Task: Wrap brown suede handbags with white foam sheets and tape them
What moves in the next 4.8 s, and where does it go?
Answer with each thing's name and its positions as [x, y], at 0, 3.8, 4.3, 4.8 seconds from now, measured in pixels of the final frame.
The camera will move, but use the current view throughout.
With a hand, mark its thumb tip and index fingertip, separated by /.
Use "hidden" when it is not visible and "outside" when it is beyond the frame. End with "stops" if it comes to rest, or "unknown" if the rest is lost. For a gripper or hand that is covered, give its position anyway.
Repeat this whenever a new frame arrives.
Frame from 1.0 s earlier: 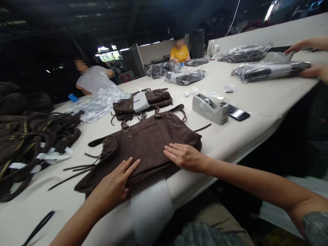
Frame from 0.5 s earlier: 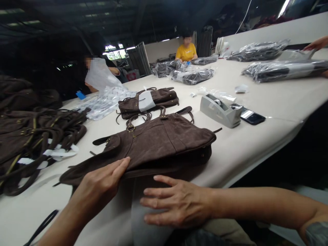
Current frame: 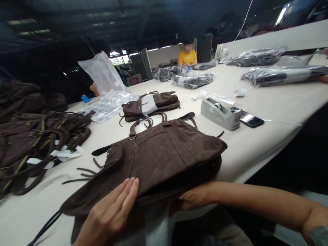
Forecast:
brown suede handbag: [151, 164] [156, 157] stops
white foam sheet: hidden hidden [141, 110] [144, 146]
left hand: [123, 199]/[140, 185] [150, 144]/[153, 138] [150, 144]/[154, 139] unknown

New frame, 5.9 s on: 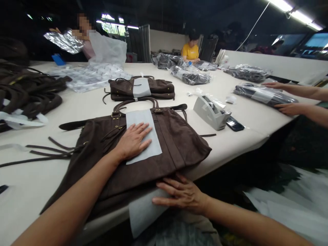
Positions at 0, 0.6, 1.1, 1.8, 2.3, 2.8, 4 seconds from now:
brown suede handbag: [136, 154] [136, 154] [136, 154] [136, 154] [148, 141] [144, 138] [127, 144]
white foam sheet: [143, 137] [138, 146] [134, 141] [117, 104] [120, 104] [146, 121] [147, 120]
left hand: [150, 140]/[152, 129] [149, 142]/[151, 131] [135, 127]/[120, 120] [101, 111]/[103, 109] [100, 112]/[104, 106] [145, 128]/[139, 135] [146, 128]/[146, 133]
right hand: [170, 200]/[156, 202] [153, 175]/[159, 176] [157, 143]/[152, 143] [142, 109]/[132, 106] [142, 107]/[140, 107] [166, 90]/[166, 89] [117, 107]/[122, 106]

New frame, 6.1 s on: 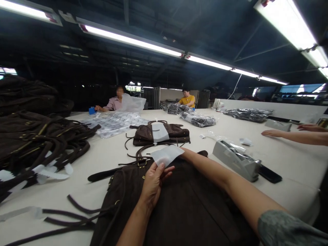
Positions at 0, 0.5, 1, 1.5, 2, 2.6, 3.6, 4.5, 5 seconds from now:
brown suede handbag: hidden [180, 192] [182, 192] [179, 194] [180, 195] [180, 197] [193, 217] stops
white foam sheet: [166, 156] [159, 152] [159, 152] [158, 151] [172, 156] [184, 174] [177, 180] [176, 183] [176, 183]
left hand: [167, 163]/[166, 159] [154, 163]/[153, 155] [155, 163]/[154, 156] [156, 164]/[154, 157] [171, 168]/[167, 163] [186, 185]/[186, 184] [179, 204]/[178, 205] [186, 184]/[178, 170] [186, 198]/[185, 181]

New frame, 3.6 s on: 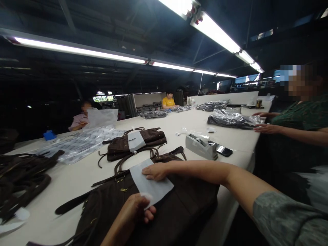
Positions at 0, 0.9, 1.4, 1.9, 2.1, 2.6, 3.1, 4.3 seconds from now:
white foam sheet: [151, 181] [154, 183] [156, 184] [172, 204] [162, 205] [156, 207] [156, 198] [157, 196]
left hand: [151, 201]/[152, 202] [158, 182]/[152, 172] [161, 194]/[160, 180] [169, 218]/[166, 197] [164, 214]/[160, 196] [143, 191]/[142, 194] [140, 181]/[137, 188] [147, 181]/[144, 176]
right hand: [146, 178]/[142, 176] [154, 191]/[146, 182] outside [178, 205]/[188, 214] [168, 199]/[178, 207] [153, 191]/[165, 193] [155, 182]/[159, 186] [156, 180]/[158, 181]

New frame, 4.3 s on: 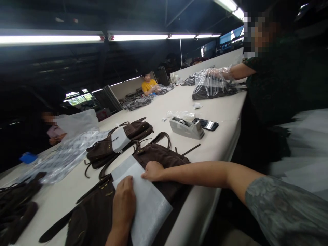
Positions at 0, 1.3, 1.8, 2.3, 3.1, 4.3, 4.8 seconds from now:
white foam sheet: [142, 197] [126, 172] stops
piece of clear tape: hidden hidden [195, 117] [203, 128] [133, 171] hidden hidden
left hand: [131, 183]/[130, 177] [141, 191]/[141, 180] unknown
right hand: [143, 178]/[147, 176] [188, 124]/[191, 125] [197, 115]/[201, 118] [202, 129]/[205, 134] [129, 167]/[129, 167] [188, 123]/[193, 123] [195, 123]/[200, 123]

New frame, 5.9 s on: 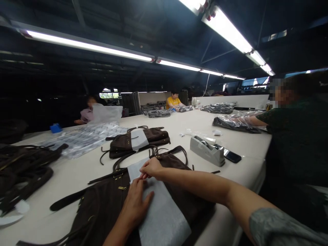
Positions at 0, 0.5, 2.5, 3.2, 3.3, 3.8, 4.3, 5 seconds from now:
piece of clear tape: hidden hidden hidden [229, 157] [221, 159] [137, 181] [139, 182] hidden
right hand: [141, 172]/[141, 173] [143, 172]/[141, 172] [213, 145]/[215, 145] [227, 159]/[231, 165] [217, 156]/[218, 161] [134, 176]/[134, 178] [131, 185]/[135, 181] [167, 197]/[172, 193]

